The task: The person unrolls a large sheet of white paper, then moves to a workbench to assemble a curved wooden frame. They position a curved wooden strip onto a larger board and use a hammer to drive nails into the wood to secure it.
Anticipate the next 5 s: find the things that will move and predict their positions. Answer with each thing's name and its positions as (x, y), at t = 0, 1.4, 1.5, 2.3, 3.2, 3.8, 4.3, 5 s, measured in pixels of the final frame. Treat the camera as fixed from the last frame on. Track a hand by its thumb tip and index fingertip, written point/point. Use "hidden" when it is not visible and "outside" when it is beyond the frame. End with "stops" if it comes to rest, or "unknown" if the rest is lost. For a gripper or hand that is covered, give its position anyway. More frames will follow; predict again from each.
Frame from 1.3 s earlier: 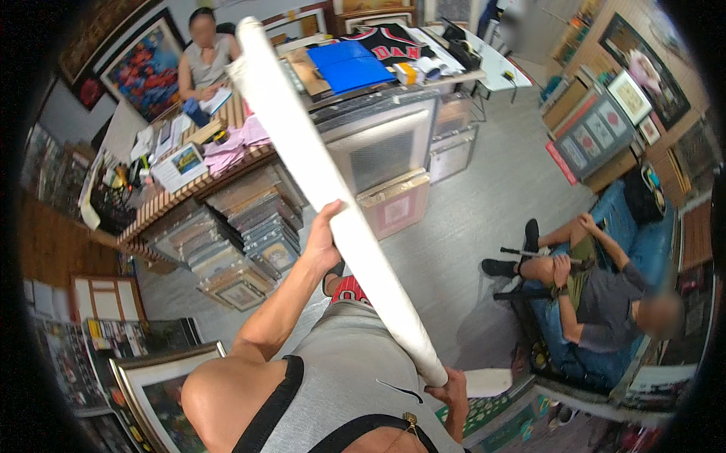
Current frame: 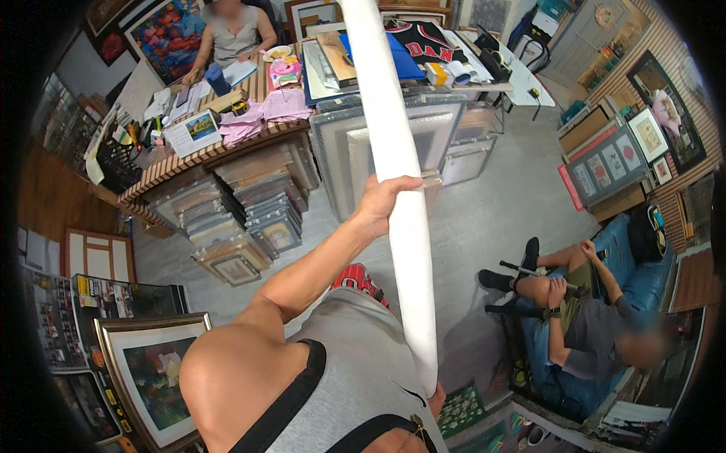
long white paper roll: (406, 204) (398, 197) (398, 197) (394, 227) (417, 192) (453, 124) (449, 92) (495, 96)
left hand: (420, 180)/(413, 175) (403, 178)/(413, 176) (403, 178)/(414, 176) (419, 228)/(411, 218) (441, 197)/(426, 185) (485, 112)/(471, 103) (485, 67)/(469, 60) (500, 72)/(491, 73)
right hand: (408, 392)/(423, 379) (405, 402)/(413, 385) (404, 403)/(413, 385) (404, 397)/(416, 379) (428, 359)/(437, 343) (471, 258)/(474, 244) (506, 192)/(503, 180) (565, 142)/(560, 130)

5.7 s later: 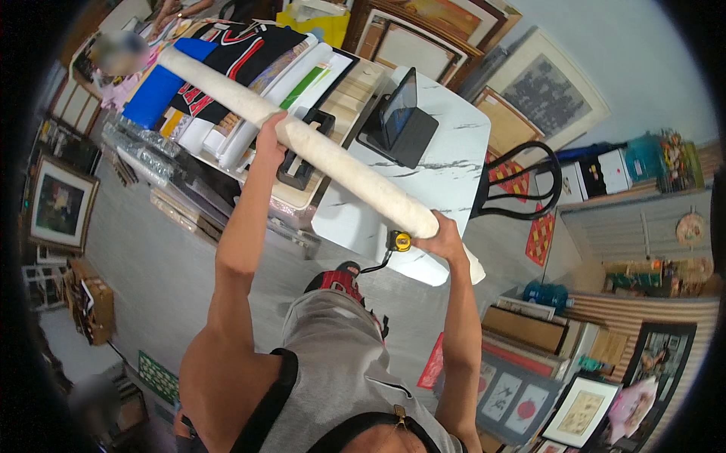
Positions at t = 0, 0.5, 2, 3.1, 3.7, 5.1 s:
long white paper roll: (318, 149) (325, 113) (308, 94) stops
yellow and black tape measure: (399, 241) (399, 241) (388, 232) (317, 352) (269, 343) (100, 322)
left hand: (284, 112)/(285, 113) (307, 158)/(292, 149) (396, 247)/(396, 226) (304, 346)/(314, 344) (259, 341)/(259, 336) (100, 335)/(101, 330)
right hand: (414, 242)/(422, 219) (417, 182)/(416, 167) (418, 249)/(423, 221) (376, 203)/(400, 176) (266, 296)/(264, 279) (102, 326)/(108, 320)

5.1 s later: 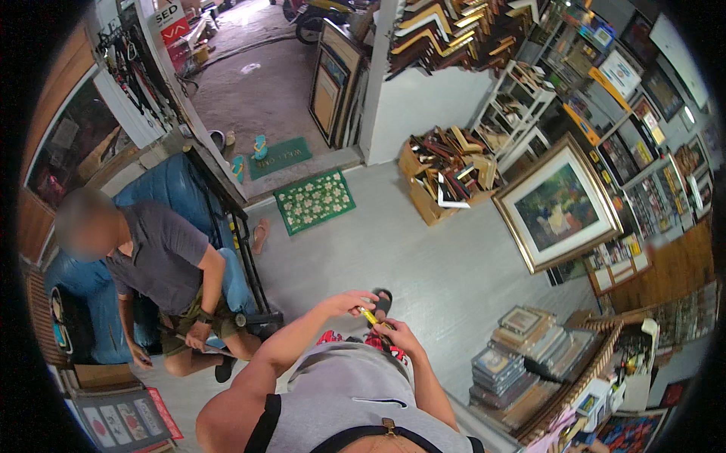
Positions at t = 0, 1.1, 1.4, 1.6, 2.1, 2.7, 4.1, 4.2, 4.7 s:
yellow and black tape measure: (382, 324) (385, 186) (351, 137) (337, 142) (293, 161) (315, 216) (349, 142) (343, 129) (361, 112)
left hand: (371, 306)/(377, 301) (275, 180)/(273, 188) (261, 135)/(260, 141) (256, 121)/(254, 126) (293, 79)/(290, 83) (340, 143)/(335, 144) (314, 205)/(314, 211) (304, 179)/(301, 188) (285, 164)/(288, 173)
right hand: (374, 328)/(378, 321) (378, 185)/(384, 195) (348, 141)/(349, 145) (325, 92)/(325, 96) (304, 166)/(296, 173) (326, 221)/(320, 226) (342, 146)/(348, 150) (336, 131)/(342, 136) (351, 118)/(358, 122)

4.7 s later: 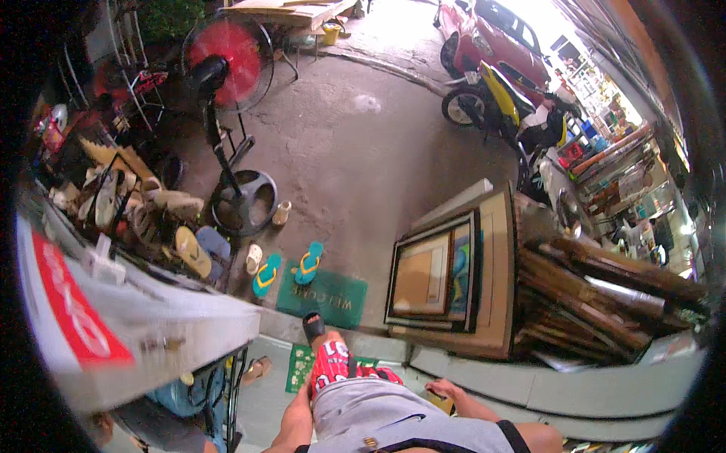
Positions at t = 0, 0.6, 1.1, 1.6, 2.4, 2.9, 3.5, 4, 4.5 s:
yellow and black tape measure: (438, 400) (415, 277) (412, 130) (375, 57) (341, 1) outside stops
left hand: (319, 373)/(317, 377) (290, 233)/(287, 242) (316, 141)/(313, 147) (307, 64)/(304, 69) (292, 14)/(284, 13) (313, 16)/(308, 15) (323, 3)/(320, 3) (319, 6)/(310, 5) (314, 9)/(310, 5)
right hand: (425, 385)/(427, 389) (407, 269)/(407, 278) (409, 134)/(410, 141) (387, 118)/(387, 125) (337, 5)/(338, 5) (329, 7)/(328, 4) (333, 12)/(328, 9) (332, 11)/(328, 8) (341, 5)/(336, 4)

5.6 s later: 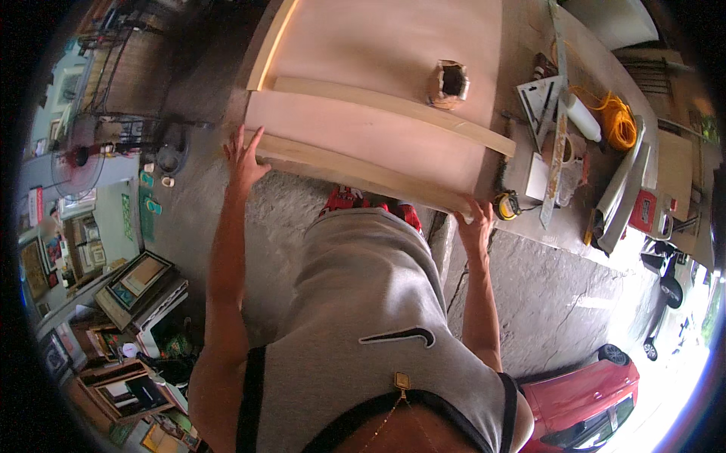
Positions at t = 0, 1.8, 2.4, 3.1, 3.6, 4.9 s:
light wooden strip: (361, 173) (356, 189) (355, 181) (357, 181) (358, 180) hidden
left hand: (269, 164)/(265, 129) (246, 166)/(239, 152) (249, 161)/(244, 149) (252, 160)/(243, 150) (247, 159)/(239, 151) (242, 154)/(238, 150)
right hand: (457, 215)/(467, 196) (479, 207)/(481, 205) (486, 199)/(487, 193) (460, 215)/(483, 192) (466, 207)/(480, 189) (473, 204)/(475, 199)

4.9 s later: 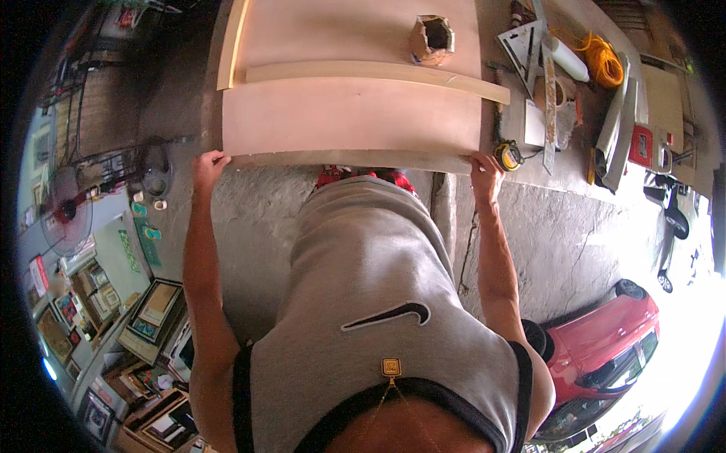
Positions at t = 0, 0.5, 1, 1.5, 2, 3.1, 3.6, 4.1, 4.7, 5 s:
wooden-handled hammer: (499, 108) (499, 108) (499, 108) (499, 108) (499, 108) (488, 101) (512, 99) (416, 181) (401, 168) (362, 166)
large plywood sheet: (357, 42) (354, 42) (358, 43) (354, 42) (355, 44) (365, 23) stops
left hand: (228, 158)/(222, 154) (228, 156)/(223, 155) (226, 156)/(222, 155) (223, 154)/(218, 153) (222, 155)/(217, 153) (329, 148)/(332, 135) (335, 149)/(336, 136) (349, 142)/(365, 131) (351, 139)/(370, 132) (353, 138)/(373, 131)
right hand: (473, 159)/(474, 154) (474, 157)/(476, 154) (475, 157)/(474, 152) (475, 156)/(475, 148) (473, 157)/(477, 150) (483, 123)/(490, 120) (519, 112)/(522, 107) (395, 185)/(411, 189) (375, 170)/(395, 176) (341, 167)/(358, 172)

